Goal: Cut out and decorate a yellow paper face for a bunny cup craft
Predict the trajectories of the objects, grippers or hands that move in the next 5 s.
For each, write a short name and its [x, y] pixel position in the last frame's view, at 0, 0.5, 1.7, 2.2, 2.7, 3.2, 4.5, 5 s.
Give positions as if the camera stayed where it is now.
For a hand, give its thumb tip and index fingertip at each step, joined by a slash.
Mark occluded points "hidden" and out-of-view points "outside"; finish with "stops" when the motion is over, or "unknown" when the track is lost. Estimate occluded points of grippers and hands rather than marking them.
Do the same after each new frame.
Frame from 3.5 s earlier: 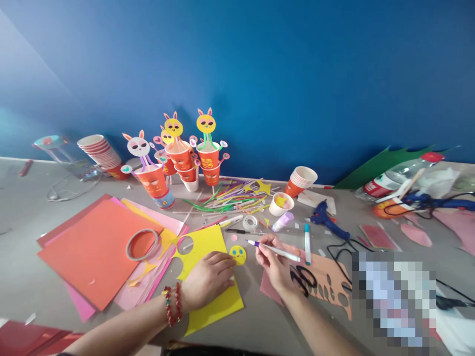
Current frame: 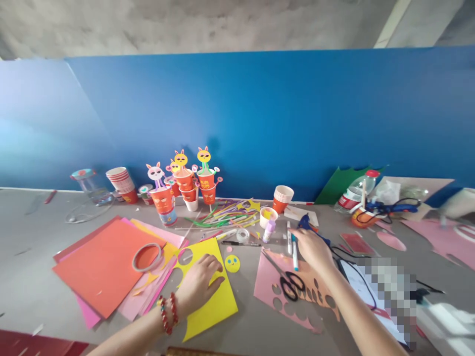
peach paper with oval cutouts: [312, 286] [312, 286] [312, 286] [299, 284] [299, 282] [306, 283] [307, 253] [303, 262]
black-handled scissors: [286, 280] [286, 280] [298, 265] stops
left hand: [221, 274]/[221, 273] [235, 272]/[234, 252] [263, 330]/[272, 299] [258, 332]/[269, 300] [257, 315]/[266, 294] [279, 300]/[283, 276] [289, 301]/[286, 275] [280, 248]/[277, 250]
right hand: [300, 237]/[287, 231] [272, 263]/[268, 268] [291, 269]/[285, 263] [289, 266]/[287, 266] [289, 261]/[284, 260] [324, 275]/[315, 265] [336, 249]/[337, 251] [330, 253]/[331, 257]

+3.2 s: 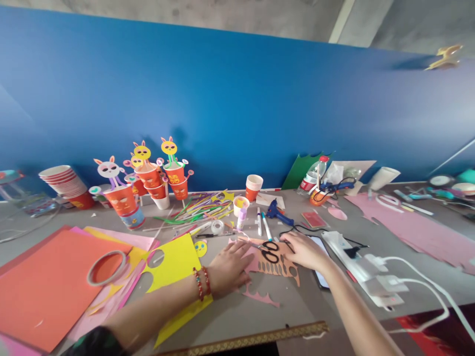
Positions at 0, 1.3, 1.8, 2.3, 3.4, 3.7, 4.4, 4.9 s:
peach paper with oval cutouts: [275, 261] [276, 233] [273, 243] [231, 266] [222, 269] [222, 271] [227, 270] [223, 270]
black-handled scissors: [265, 248] [265, 248] [265, 248] [271, 256] [260, 256] stops
left hand: [252, 282]/[255, 259] [260, 280]/[258, 258] [250, 234]/[248, 236] [202, 257]/[198, 260] [195, 267]/[199, 256] [192, 268]/[195, 257] [208, 292]/[216, 282] [207, 294]/[214, 281]
right hand: [289, 251]/[282, 244] [297, 227]/[298, 228] [292, 231]/[294, 235] [272, 254]/[265, 244] [253, 297]/[245, 289] [259, 302]/[251, 298] [255, 254]/[249, 253] [250, 269]/[241, 267]

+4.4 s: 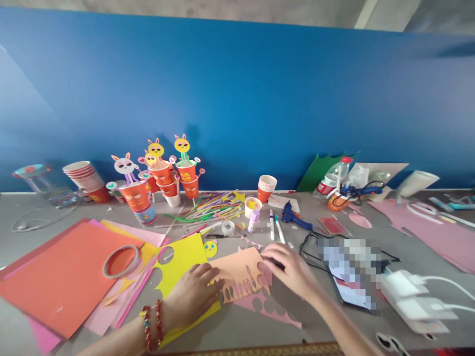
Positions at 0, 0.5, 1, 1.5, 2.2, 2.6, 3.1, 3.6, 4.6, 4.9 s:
thin black and white pen: [225, 236] [225, 236] [225, 236] [225, 236] [225, 236] [225, 236] [242, 249] [261, 292] [259, 281] [249, 274]
left hand: [218, 295]/[226, 285] [217, 296]/[224, 284] [206, 277]/[213, 276] [208, 278]/[214, 280] [207, 274]/[213, 274] [211, 233]/[210, 234] [219, 247]/[222, 247] [228, 284]/[226, 298] [212, 283]/[218, 280] [214, 314]/[225, 294]
right hand: [268, 259]/[262, 257] [262, 274]/[253, 271] [291, 232]/[288, 234] [269, 250]/[267, 250] [274, 229]/[273, 232] [261, 246]/[261, 252] [252, 265]/[246, 256] [242, 280]/[233, 294] [240, 279]/[240, 283] [235, 274]/[235, 279]

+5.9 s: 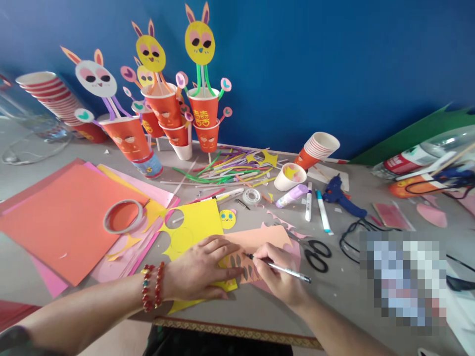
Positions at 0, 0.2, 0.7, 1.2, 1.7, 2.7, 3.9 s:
right hand: [258, 255]/[259, 267] [258, 256]/[260, 268] [258, 255]/[260, 266] [258, 255]/[260, 267] [257, 255]/[260, 269] [262, 262]/[266, 276] [259, 254]/[261, 266]

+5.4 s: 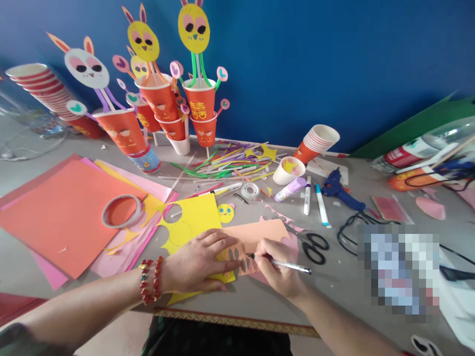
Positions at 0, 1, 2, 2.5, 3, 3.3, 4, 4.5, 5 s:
right hand: [260, 253]/[265, 266] [265, 248]/[269, 260] [261, 245]/[264, 257] [260, 246]/[264, 258] [262, 251]/[268, 263] [264, 251]/[270, 266] [262, 244]/[264, 257] [261, 244]/[264, 257] [263, 246]/[267, 259]

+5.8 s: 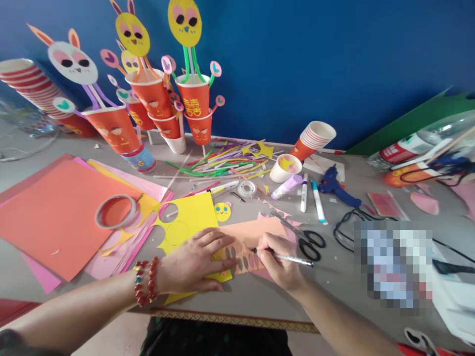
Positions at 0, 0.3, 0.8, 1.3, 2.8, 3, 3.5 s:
thin black and white pen: [282, 257] [282, 258] [282, 259] [280, 261] [289, 253] [288, 248] [276, 250]
right hand: [262, 247]/[267, 260] [261, 249]/[268, 261] [261, 251]/[268, 263] [260, 254]/[265, 265] [265, 246]/[267, 253] [266, 240]/[267, 247] [259, 244]/[264, 254]

